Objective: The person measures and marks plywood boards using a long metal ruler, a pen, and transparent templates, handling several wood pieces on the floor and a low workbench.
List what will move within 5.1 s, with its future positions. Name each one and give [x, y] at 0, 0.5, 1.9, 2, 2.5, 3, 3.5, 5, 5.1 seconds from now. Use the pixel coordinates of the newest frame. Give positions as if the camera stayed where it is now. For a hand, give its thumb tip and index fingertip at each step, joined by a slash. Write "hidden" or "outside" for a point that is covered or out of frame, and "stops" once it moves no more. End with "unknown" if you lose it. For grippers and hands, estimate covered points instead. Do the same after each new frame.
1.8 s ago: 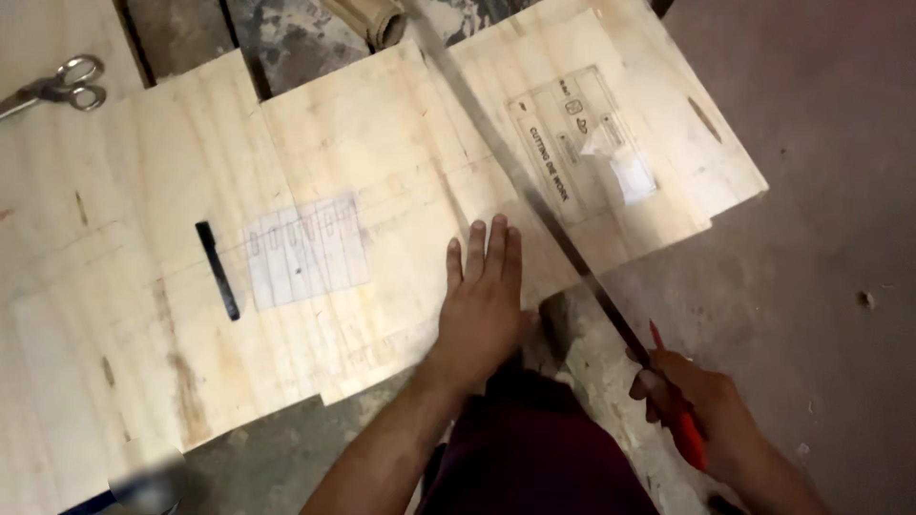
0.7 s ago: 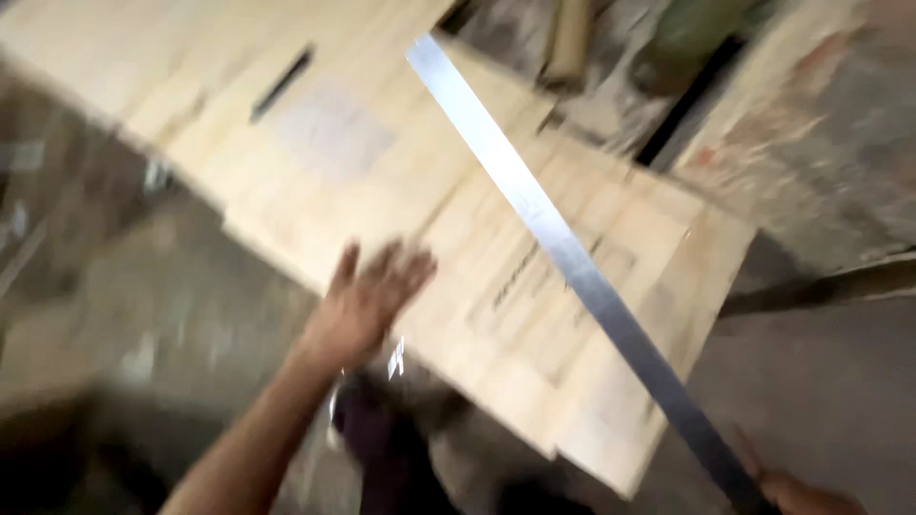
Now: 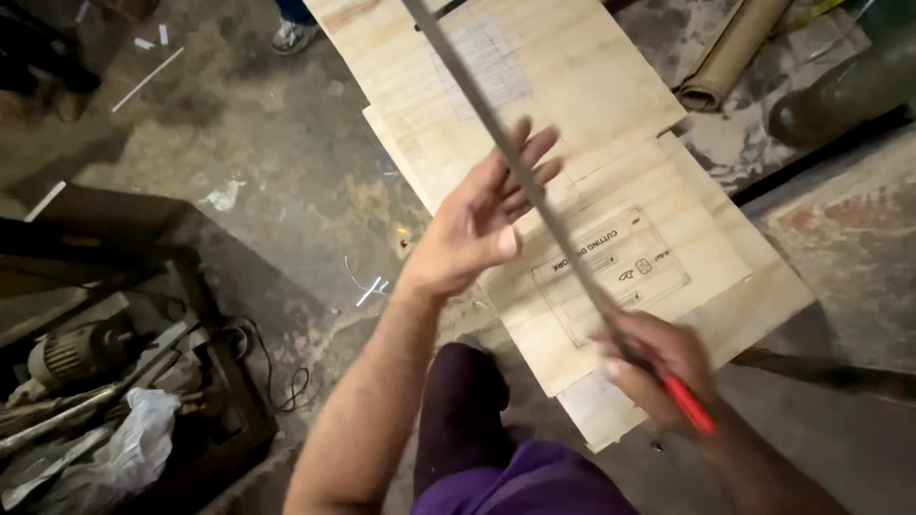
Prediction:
long metal ruler: [527, 183] [382, 198] [489, 302] [496, 297] [500, 293] [498, 301] [451, 327] [435, 321] [431, 301]
red pen: [670, 383] [599, 344] [688, 267] [690, 268] [694, 274] [699, 279] [727, 286] [738, 256] [741, 254]
left hand: [522, 243]/[528, 132] [381, 230]/[387, 258] [461, 326]/[457, 303] [468, 320]/[467, 292] [474, 307]/[471, 289] [471, 308]/[468, 297] [444, 328]/[441, 316] [430, 321]/[430, 310] [420, 305]/[418, 296]
right hand: [612, 366]/[601, 337] [566, 323]/[551, 304] [662, 259]/[671, 250] [663, 258]/[673, 247] [666, 258]/[678, 245] [669, 261]/[678, 249] [678, 254]/[686, 255] [665, 238]/[683, 243] [665, 234]/[687, 238]

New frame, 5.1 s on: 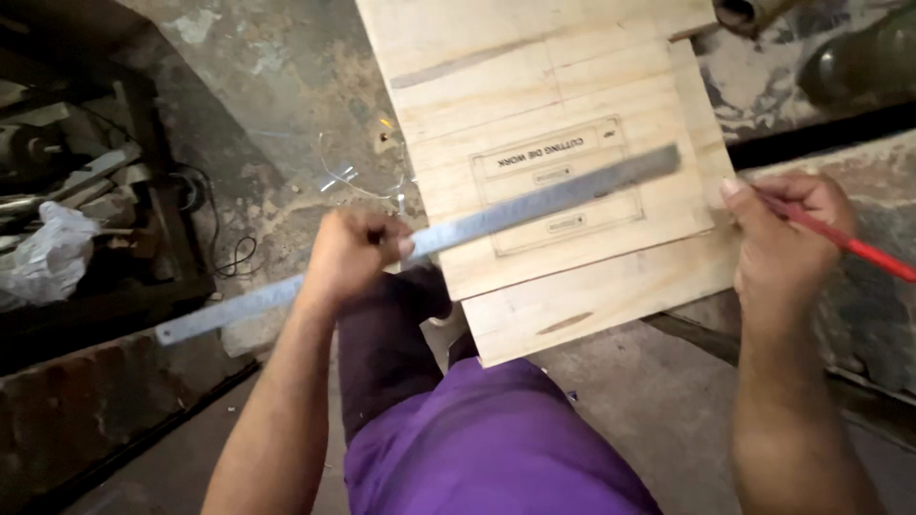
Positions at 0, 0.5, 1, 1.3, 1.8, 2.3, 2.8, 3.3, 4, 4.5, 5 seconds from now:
long metal ruler: [424, 242] [443, 181] [451, 185] [427, 196] [419, 199] [417, 202] [420, 177] [609, 178] [612, 198] [621, 218] [618, 212]
red pen: [830, 233] [786, 191] [784, 178] [773, 164] [742, 151] [737, 143] [837, 270] [662, 394] [705, 370] [759, 330] [746, 308]
left hand: [410, 246]/[409, 234] [423, 186]/[423, 173] [429, 190]/[431, 178] [417, 197]/[419, 185] [415, 199]/[414, 188] [412, 202]/[411, 192] [426, 191]/[418, 181] [629, 115]/[645, 103] [635, 277]/[576, 143] [641, 274]/[584, 142] [637, 270]/[583, 136]
right hand: [731, 190]/[760, 199] [732, 177]/[749, 177] [726, 166]/[747, 161] [700, 142]/[724, 136] [681, 128]/[696, 132] [679, 129]/[691, 132] [718, 200]/[726, 207] [612, 369]/[647, 322] [684, 340]/[700, 310] [697, 298]/[706, 290] [684, 284]/[689, 277]

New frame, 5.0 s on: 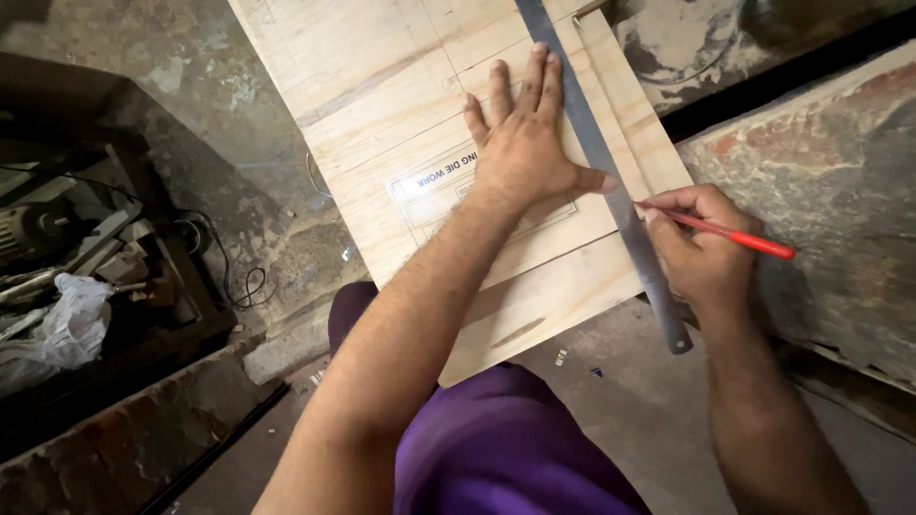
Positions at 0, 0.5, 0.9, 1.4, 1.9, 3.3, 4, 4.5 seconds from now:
long metal ruler: [587, 136] [584, 133] [585, 133] [587, 120] [585, 125] [612, 108] [636, 85] [646, 79]
red pen: [716, 229] [705, 236] [704, 236] [703, 231] [650, 152] [686, 267] [669, 205] [602, 270]
transparent printed cutting die template: [484, 202] [484, 202] [484, 202] [484, 202] [484, 202] [484, 202] [522, 216] [490, 222]
left hand: [607, 197]/[548, 54] [607, 198]/[548, 56] [608, 197]/[550, 61] [611, 197]/[547, 62] [611, 199]/[549, 65] [450, 182]/[407, 127] [454, 261]/[424, 211] [446, 267]/[409, 252]
right hand: [653, 208]/[659, 200] [652, 211]/[655, 200] [653, 211]/[656, 199] [653, 209]/[657, 198] [616, 164]/[628, 154] [650, 263]/[672, 222] [649, 191]/[661, 161] [583, 249]/[580, 224]

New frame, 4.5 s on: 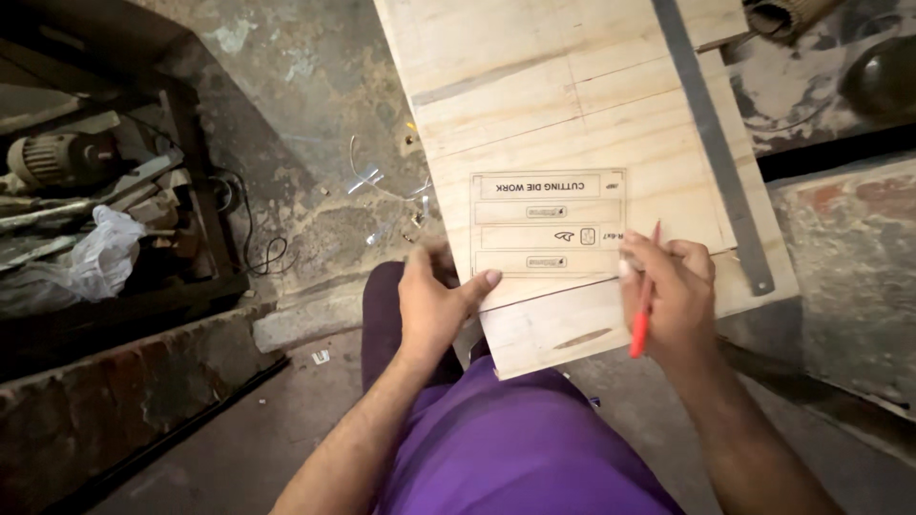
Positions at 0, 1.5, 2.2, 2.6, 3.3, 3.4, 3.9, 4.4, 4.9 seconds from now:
red pen: [647, 289] [718, 207] [694, 211] [696, 212] [705, 214] [711, 208] [693, 210] [697, 209] [696, 202]
transparent printed cutting die template: [550, 226] [618, 162] [592, 176] [580, 185] [592, 189] [590, 190] [581, 188] [586, 193] [582, 187]
left hand: [489, 272]/[453, 256] [501, 229]/[492, 213] [533, 244]/[520, 187] [517, 254]/[509, 196] [522, 250]/[518, 189] [521, 250]/[516, 191] [515, 251]/[508, 193] [512, 242]/[497, 188] [510, 241]/[499, 190]
right hand: [627, 267]/[629, 241] [681, 174]/[702, 168] [660, 191]/[688, 170] [661, 211]/[673, 178] [675, 217]/[680, 184] [690, 206]/[688, 180] [665, 210]/[673, 179] stops

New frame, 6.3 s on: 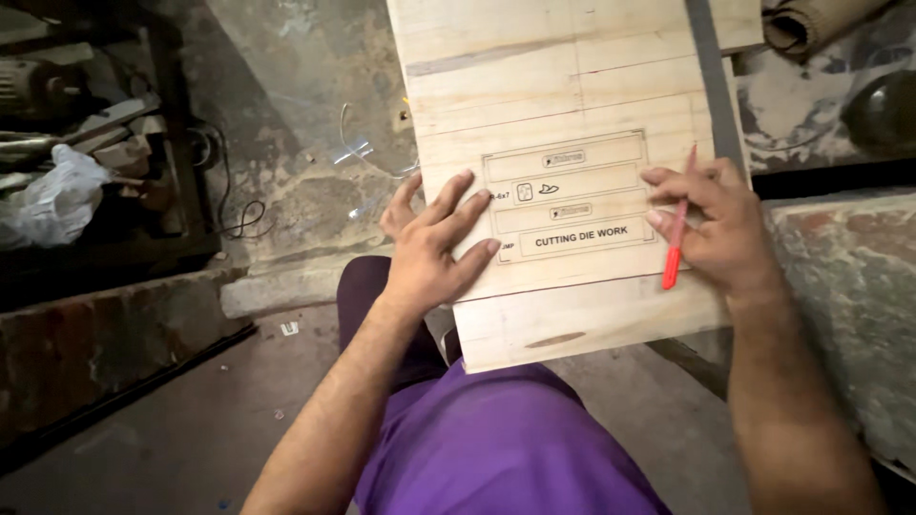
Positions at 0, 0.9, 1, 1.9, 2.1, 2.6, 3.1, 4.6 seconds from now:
red pen: [680, 217] [696, 214] [697, 213] [693, 223] [695, 223] [697, 222] [695, 225] [714, 200]
transparent printed cutting die template: [568, 196] [572, 193] [572, 191] [574, 199] [574, 199] [572, 199] [573, 203] [550, 190]
left hand: [493, 247]/[486, 199] [504, 240]/[499, 192] [504, 241]/[499, 191] [499, 247]/[494, 199] [500, 246]/[495, 198] [500, 245]/[495, 197] [502, 250]/[496, 198] [602, 312]/[567, 222]
right hand: [650, 219]/[655, 189] [666, 219]/[665, 191] [667, 218]/[666, 190] [660, 229]/[667, 198] [659, 229]/[666, 197] [659, 230]/[666, 199] [661, 234]/[670, 201] [659, 189]/[639, 191]

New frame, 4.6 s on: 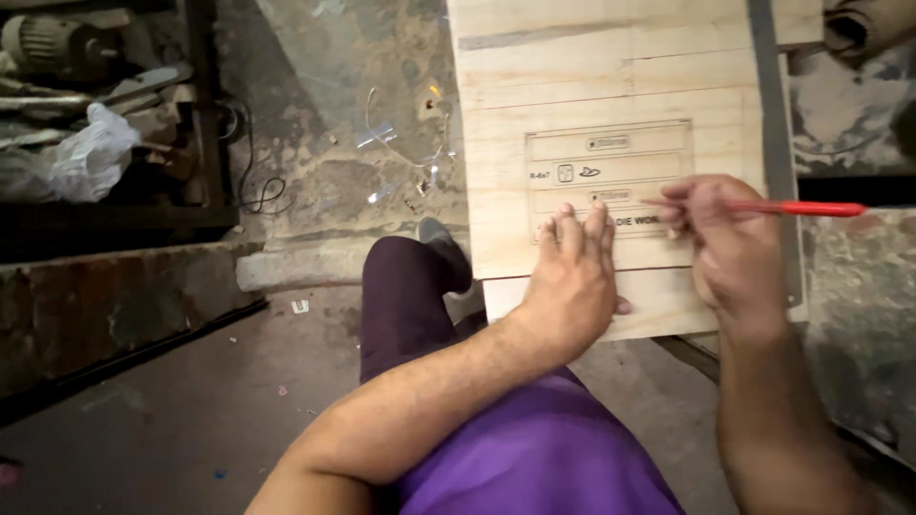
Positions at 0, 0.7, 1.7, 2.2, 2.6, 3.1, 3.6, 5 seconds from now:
red pen: [756, 206] [574, 141] [577, 143] [595, 122] [611, 85] [615, 100] [631, 100] [759, 173]
left hand: [628, 307]/[602, 216] [590, 295]/[597, 258] [584, 303]/[597, 258] [590, 298]/[597, 248] [573, 308]/[600, 246] [594, 295]/[605, 246] [574, 306]/[601, 250] [603, 244]/[598, 240]
right hand: [703, 191]/[679, 191] [544, 184]/[543, 174] [546, 190]/[542, 185] [556, 161]/[555, 152] [567, 109]/[568, 106] [566, 117]/[568, 114] [583, 115]/[584, 113] [712, 157]/[712, 151]

